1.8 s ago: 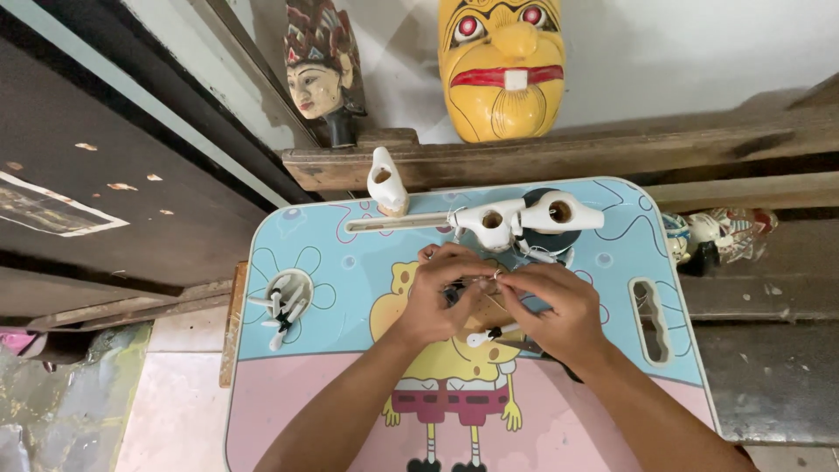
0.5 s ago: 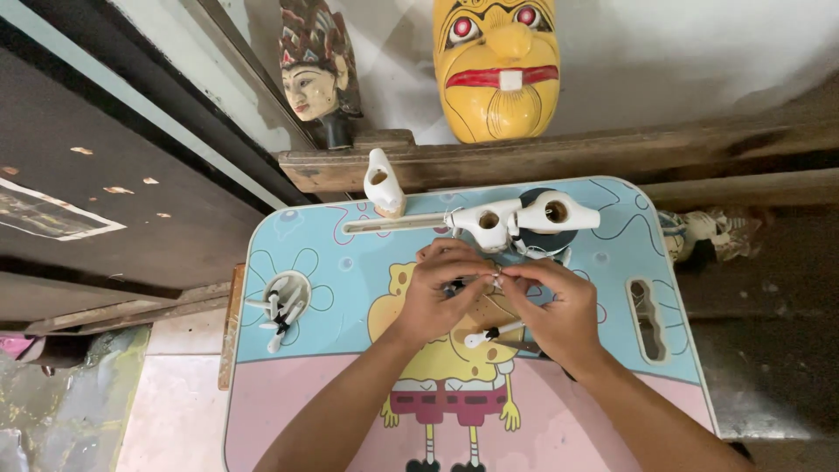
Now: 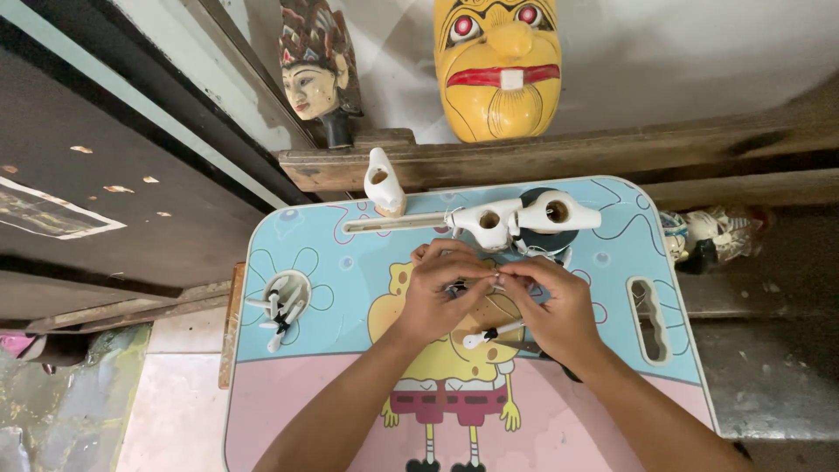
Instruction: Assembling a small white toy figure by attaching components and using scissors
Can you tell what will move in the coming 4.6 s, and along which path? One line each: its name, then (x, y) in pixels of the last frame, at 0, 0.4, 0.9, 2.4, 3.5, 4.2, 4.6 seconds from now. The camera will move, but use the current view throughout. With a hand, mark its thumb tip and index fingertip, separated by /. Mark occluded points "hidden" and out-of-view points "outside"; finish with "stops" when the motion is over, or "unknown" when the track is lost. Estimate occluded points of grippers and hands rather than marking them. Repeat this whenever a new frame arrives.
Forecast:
right hand: (504, 277)/(498, 272) (502, 280)/(499, 276) (506, 279)/(498, 275) (504, 278)/(504, 272) (525, 269)/(517, 265) (512, 281)/(507, 267) (512, 277)/(506, 272)

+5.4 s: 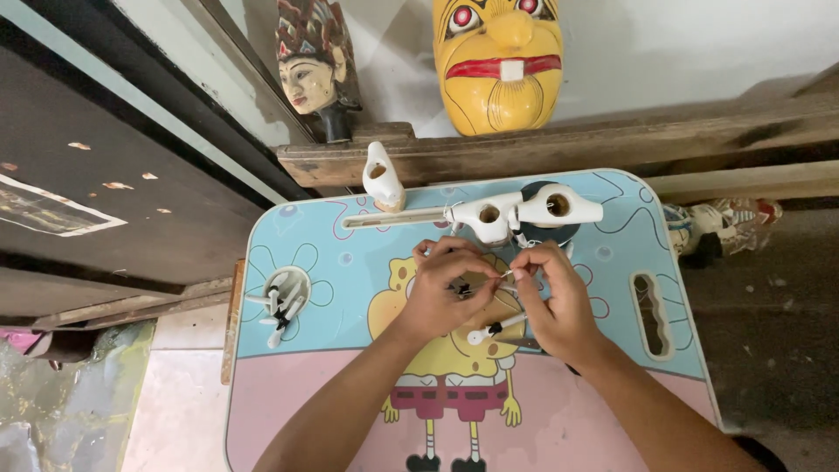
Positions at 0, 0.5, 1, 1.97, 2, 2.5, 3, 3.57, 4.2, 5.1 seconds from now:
right hand: (521, 270)/(513, 266) (510, 279)/(507, 266) (529, 265)/(518, 258) (526, 269)/(518, 263) (527, 269)/(519, 262) (540, 258)/(537, 247) (521, 266)/(512, 258) (513, 270)/(507, 268) (507, 275)/(499, 276) (510, 273)/(500, 275)

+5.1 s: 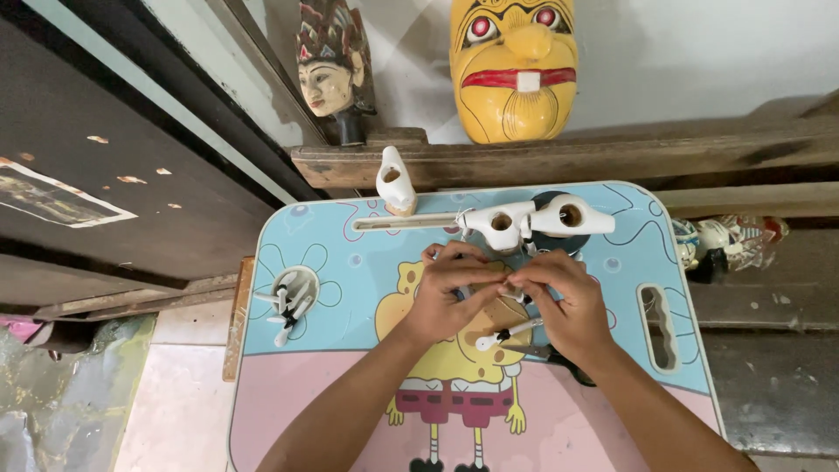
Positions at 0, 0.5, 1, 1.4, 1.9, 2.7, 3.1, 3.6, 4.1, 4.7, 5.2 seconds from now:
thin white string: (507, 282) (507, 282) (507, 283) (505, 285) (505, 283) (514, 283) (514, 280) (514, 286) (513, 282) (517, 275) (495, 270)
left hand: (508, 286)/(507, 278) (506, 283)/(501, 282) (507, 290)/(505, 281) (510, 291)/(505, 281) (507, 289)/(504, 279) (506, 285)/(503, 282) (504, 282)/(499, 281) (506, 285)/(502, 283) (515, 303)/(503, 271) (506, 283)/(507, 275) (493, 269)/(495, 265)
right hand: (520, 280)/(511, 281) (523, 276)/(510, 281) (522, 277)/(513, 282) (523, 278)/(511, 281) (519, 278)/(512, 278) (530, 275)/(523, 279) (518, 284)/(515, 269) (505, 305)/(503, 265) (512, 292)/(513, 262) (520, 284)/(521, 266) (520, 280)/(517, 268)

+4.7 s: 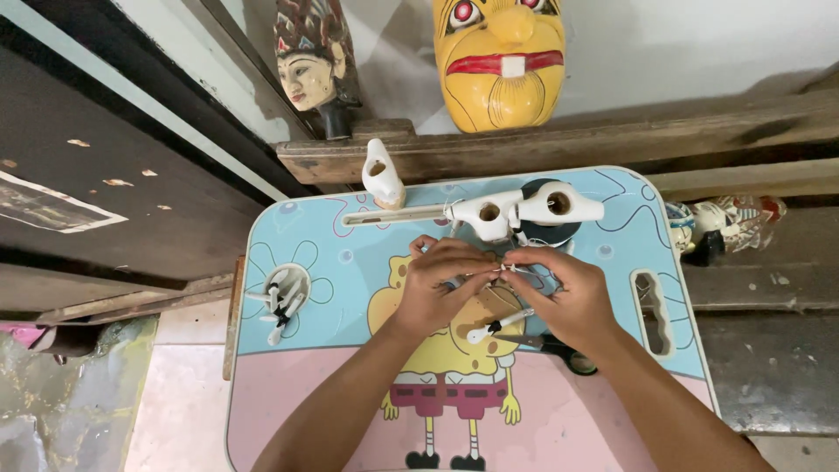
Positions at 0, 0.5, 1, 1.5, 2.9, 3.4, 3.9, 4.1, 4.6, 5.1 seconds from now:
small white puppet arm with black band: (503, 273) (497, 279) (496, 297) (479, 302) (496, 280) (500, 282) (490, 288) (490, 286) (491, 300) (496, 296)
thin white string: (506, 266) (484, 262) (484, 264) (485, 265) (482, 275) (535, 248) (526, 287) (527, 283) (509, 269) (500, 263)
left hand: (495, 275)/(496, 267) (482, 262)/(483, 258) (466, 256)/(468, 259) (473, 275)/(460, 222) (494, 285)/(488, 283) (495, 283)/(487, 285) (480, 269)/(480, 269) (479, 268)/(480, 271) (483, 272)/(482, 267) (493, 281)/(494, 256)
right hand: (510, 275)/(510, 258) (510, 272)/(505, 260) (504, 284)/(507, 274) (492, 281)/(491, 273) (516, 277)/(514, 268) (521, 276)/(524, 244) (512, 289)/(507, 283) (514, 280)/(507, 281) (504, 281)/(510, 260) (504, 281)/(502, 273)

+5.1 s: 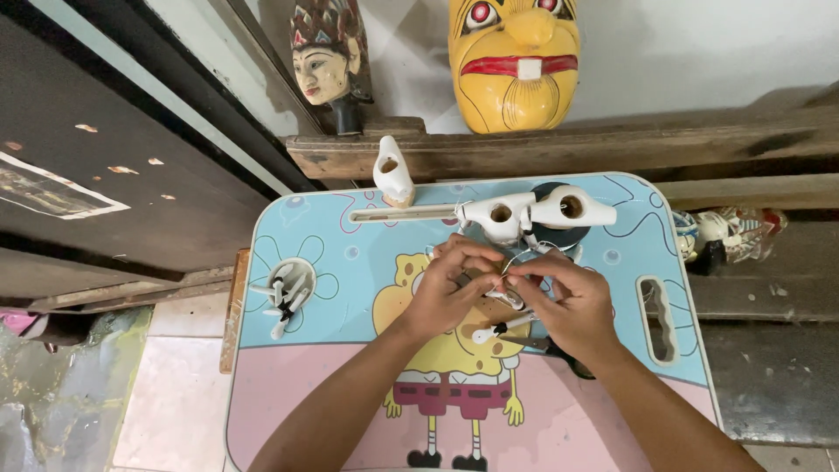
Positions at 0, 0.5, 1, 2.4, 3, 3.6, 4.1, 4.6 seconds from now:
small white puppet arm with black band: (505, 296) (505, 298) (505, 296) (509, 297) (507, 295) (511, 299) (519, 294) (536, 280)
thin white string: (510, 264) (507, 273) (501, 269) (501, 280) (504, 277) (511, 279) (516, 271) (523, 263)
left hand: (502, 281)/(504, 257) (504, 281)/(505, 268) (508, 278)/(508, 272) (505, 282)/(495, 279) (499, 273)/(491, 272) (504, 277)/(496, 277) (499, 271)/(485, 270) (492, 265)/(504, 252)
right hand: (514, 281)/(512, 274) (510, 278)/(510, 271) (520, 282)/(516, 260) (509, 287)/(507, 276) (513, 281)/(508, 267) (524, 280)/(517, 275) (539, 268)/(529, 264) (557, 258)/(549, 257)

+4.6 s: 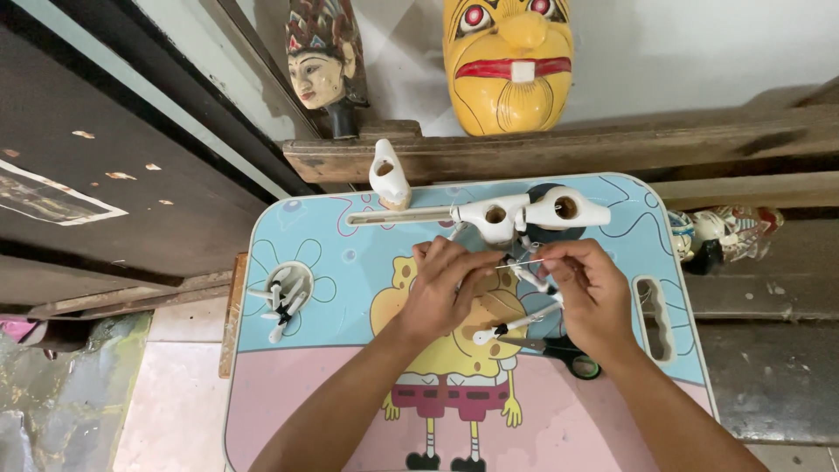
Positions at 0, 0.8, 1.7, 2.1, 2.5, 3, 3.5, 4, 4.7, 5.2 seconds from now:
small white puppet arm with black band: (532, 281) (497, 303) (508, 300) (507, 297) (506, 294) (504, 290) (506, 292) (514, 297) stops
thin white string: (519, 264) (496, 277) (501, 290) (496, 265) (489, 269) (488, 296) (499, 281) (505, 283) (512, 278) (513, 279)
left hand: (489, 266)/(500, 253) (470, 291)/(468, 301) (505, 294)/(501, 291) (499, 285)/(498, 281) (502, 284)/(495, 276) (498, 289)/(490, 280) (496, 277)/(486, 281) (499, 280)/(489, 284) (499, 283)/(500, 290) (500, 281)/(500, 288)
right hand: (553, 258)/(545, 258) (520, 282)/(511, 276) (507, 284)/(501, 276) (509, 288)/(502, 276) (516, 279)/(509, 273) (504, 296)/(503, 278) (511, 285)/(504, 271) (518, 286)/(502, 279) (532, 279)/(528, 270) (532, 277)/(527, 265)

